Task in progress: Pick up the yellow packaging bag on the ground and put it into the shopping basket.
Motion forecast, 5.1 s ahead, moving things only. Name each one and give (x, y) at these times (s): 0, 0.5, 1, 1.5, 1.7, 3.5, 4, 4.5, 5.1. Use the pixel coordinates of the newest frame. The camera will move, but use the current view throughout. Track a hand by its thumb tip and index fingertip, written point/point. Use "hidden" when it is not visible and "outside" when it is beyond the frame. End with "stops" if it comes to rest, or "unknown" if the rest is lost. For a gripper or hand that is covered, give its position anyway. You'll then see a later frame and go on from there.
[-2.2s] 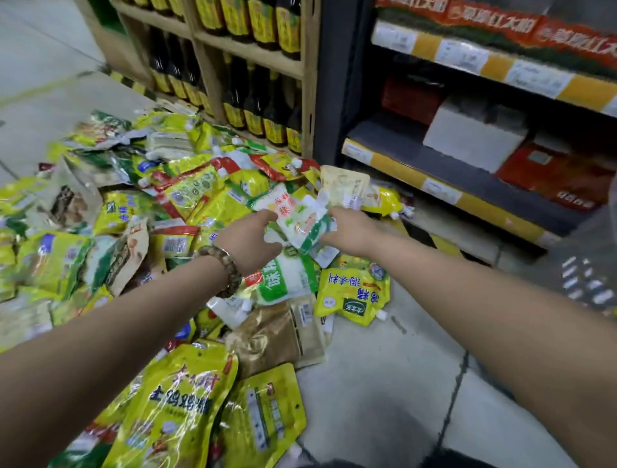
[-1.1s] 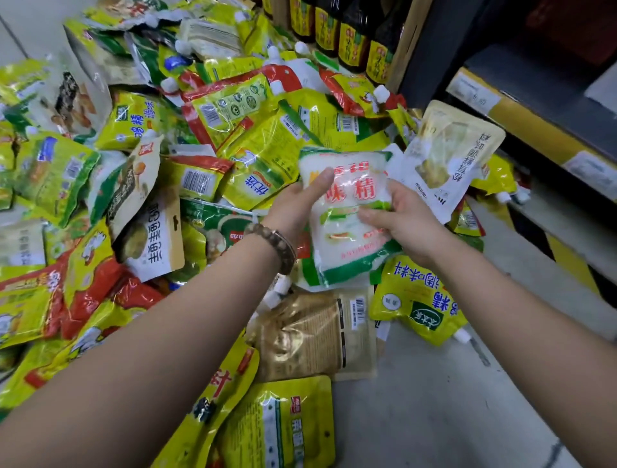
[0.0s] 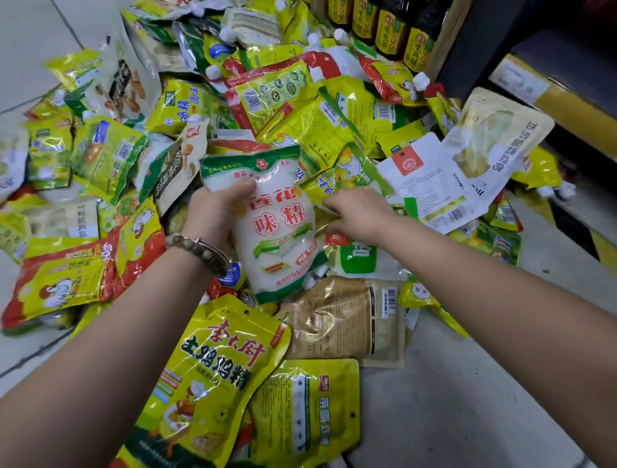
white MSG bag with green edges: (270, 222) (291, 211) (371, 155) hidden hidden hidden hidden outside outside
green-and-gold spouted MSG pouch with beige packet: (364, 253) (413, 233) outside hidden hidden hidden outside hidden hidden
left hand: (257, 185)/(253, 176) (281, 167)/(278, 167) (351, 77)/(356, 82) unknown
right hand: (321, 227)/(327, 212) (390, 183)/(400, 190) (606, 97)/outside unknown

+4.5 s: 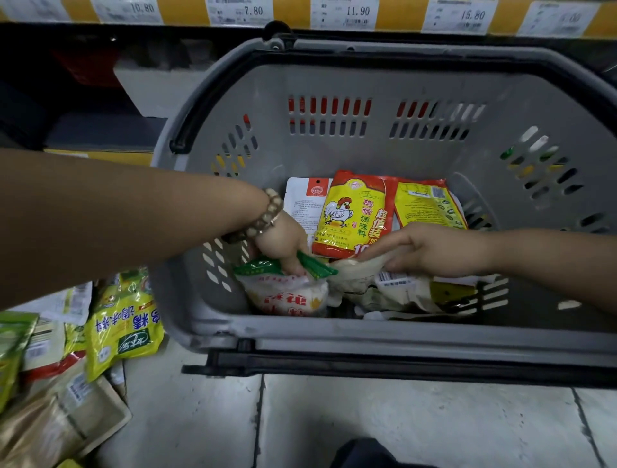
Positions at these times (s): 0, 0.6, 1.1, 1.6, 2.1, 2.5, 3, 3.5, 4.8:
white packet with red label: (60, 302) (60, 302) (60, 302) (60, 302) (37, 290) (40, 287) (11, 347) outside outside
beige-and-white mushroom seasoning packet: (49, 230) (49, 230) (49, 230) (49, 230) (49, 230) (49, 230) (59, 254) (19, 294) outside
red-and-yellow spouted chicken bouillon pouch: hidden hidden hidden hidden hidden hidden (88, 261) hidden (18, 247)
left hand: (294, 270)/(285, 271) (307, 270)/(304, 260) (102, 159)/(115, 146) outside (4, 360)/(6, 345) (12, 338)/(13, 333) (14, 342)/(7, 339) outside/(7, 354) outside
right hand: (381, 268)/(354, 262) (394, 271)/(392, 265) (134, 180)/(124, 103) outside (43, 284)/(43, 254) (45, 276)/(46, 266) (65, 271)/(77, 278) (22, 304)/(18, 282) (18, 223)/(17, 205)

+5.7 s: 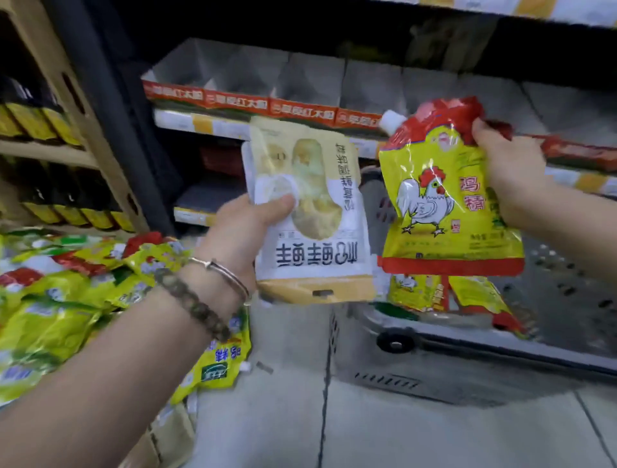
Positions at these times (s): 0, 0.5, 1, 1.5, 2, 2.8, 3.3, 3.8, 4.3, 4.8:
white packet with red label: (249, 174) (421, 214) (377, 262) (381, 247) stops
beige-and-white mushroom seasoning packet: (310, 207) (415, 260) (402, 276) (379, 274) (372, 277) stops
red-and-yellow spouted chicken bouillon pouch: (445, 191) (474, 272) (456, 289) (440, 284) (444, 284) (391, 297) stops
large yellow-green spouted chicken bouillon pouch: (220, 355) (220, 355) (220, 355) (220, 355) (220, 355) (220, 355) (220, 355) (215, 339) (213, 339) (144, 397)
left hand: (300, 196)/(298, 193) (399, 239)/(396, 236) (389, 255)/(377, 218) (411, 298)/(385, 264) (396, 292)/(370, 269) (226, 228)/(208, 189) (119, 372)/(103, 341) (154, 401)/(145, 383) (157, 390)/(157, 375) (134, 390)/(134, 396)
right hand: (471, 112)/(471, 146) (484, 230)/(486, 253) (455, 262)/(469, 241) (419, 274)/(426, 254) (403, 270)/(406, 245) (242, 221)/(240, 172) (205, 335)/(215, 319) (208, 327)/(238, 330) (211, 333)/(227, 325) (145, 384)/(154, 365)

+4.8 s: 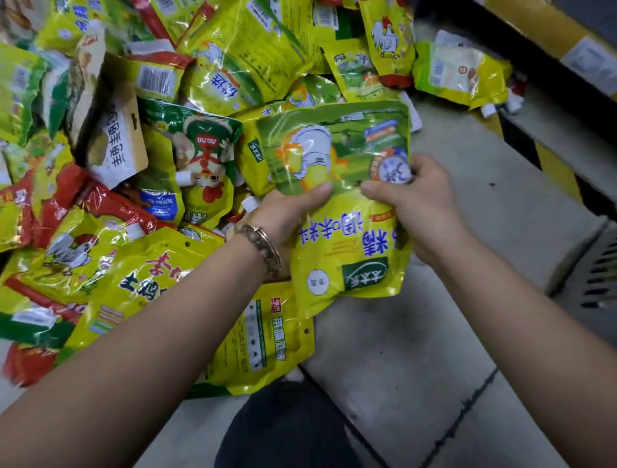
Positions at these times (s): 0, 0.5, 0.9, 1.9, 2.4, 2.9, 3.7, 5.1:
large yellow-green spouted chicken bouillon pouch: (342, 203) (183, 228) (166, 251) hidden outside outside outside hidden
gold-brown spouted pouch: (306, 245) (303, 245) (308, 231) hidden outside outside outside hidden
left hand: (343, 188)/(323, 193) (179, 211)/(167, 215) (163, 221)/(147, 231) unknown
right hand: (356, 189)/(380, 171) (275, 231)/(285, 195) (304, 209)/(309, 200) unknown

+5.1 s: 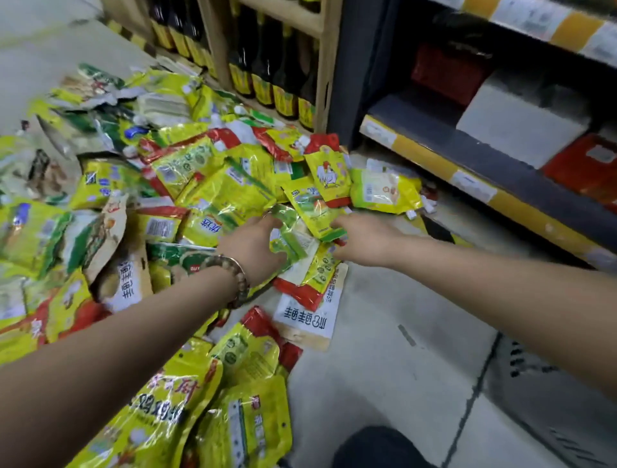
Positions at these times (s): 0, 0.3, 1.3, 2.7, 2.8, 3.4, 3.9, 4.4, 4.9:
yellow-green chicken bouillon bag with red badge: (281, 246) (258, 252) (271, 290) (209, 294) (210, 296) (210, 295) (225, 274) (260, 234) (379, 151)
small yellow-green chicken bouillon bag: (313, 207) (313, 207) (313, 207) (271, 287) (267, 303) (264, 309) (267, 307) (300, 274) (391, 237)
cream spouted pouch with gold top: (301, 261) (301, 261) (301, 261) (301, 261) (301, 261) (293, 248) (311, 243) (384, 240) outside
left hand: (286, 250)/(282, 218) (251, 286)/(245, 266) (274, 282)/(279, 276) (238, 279)/(265, 281) (251, 283)/(263, 289) (255, 288)/(237, 303) (263, 293)/(256, 291) (294, 261)/(289, 252) (400, 199)/(407, 193)
right hand: (330, 251)/(330, 223) (269, 251)/(273, 219) (307, 281)/(297, 282) (303, 277)/(290, 277) (297, 288)/(285, 291) (293, 242)/(298, 247) (311, 239)/(315, 236) (391, 243)/(388, 227) outside

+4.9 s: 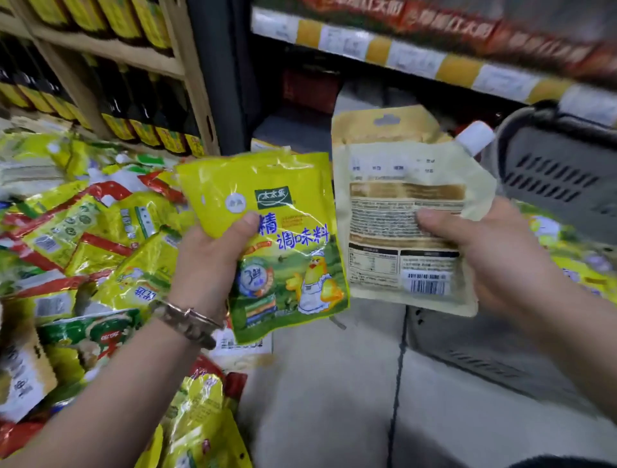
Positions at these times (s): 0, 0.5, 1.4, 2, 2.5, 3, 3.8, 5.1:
yellow-green chicken bouillon bag with red badge: (207, 183) (399, 217) outside outside (524, 293) (465, 315) hidden hidden
small yellow-green chicken bouillon bag: (275, 243) outside (602, 314) outside outside outside hidden hidden
cream spouted pouch with gold top: (410, 212) outside outside outside outside outside hidden hidden
flat yellow packet with red edges: (243, 300) (243, 300) (243, 300) (243, 300) (243, 300) (243, 300) (243, 300) (240, 266)
left hand: (260, 212)/(262, 206) outside outside/(597, 258) outside unknown
right hand: (414, 212)/(409, 191) outside outside outside outside outside (289, 221)/(295, 214) (256, 258)/(246, 251)

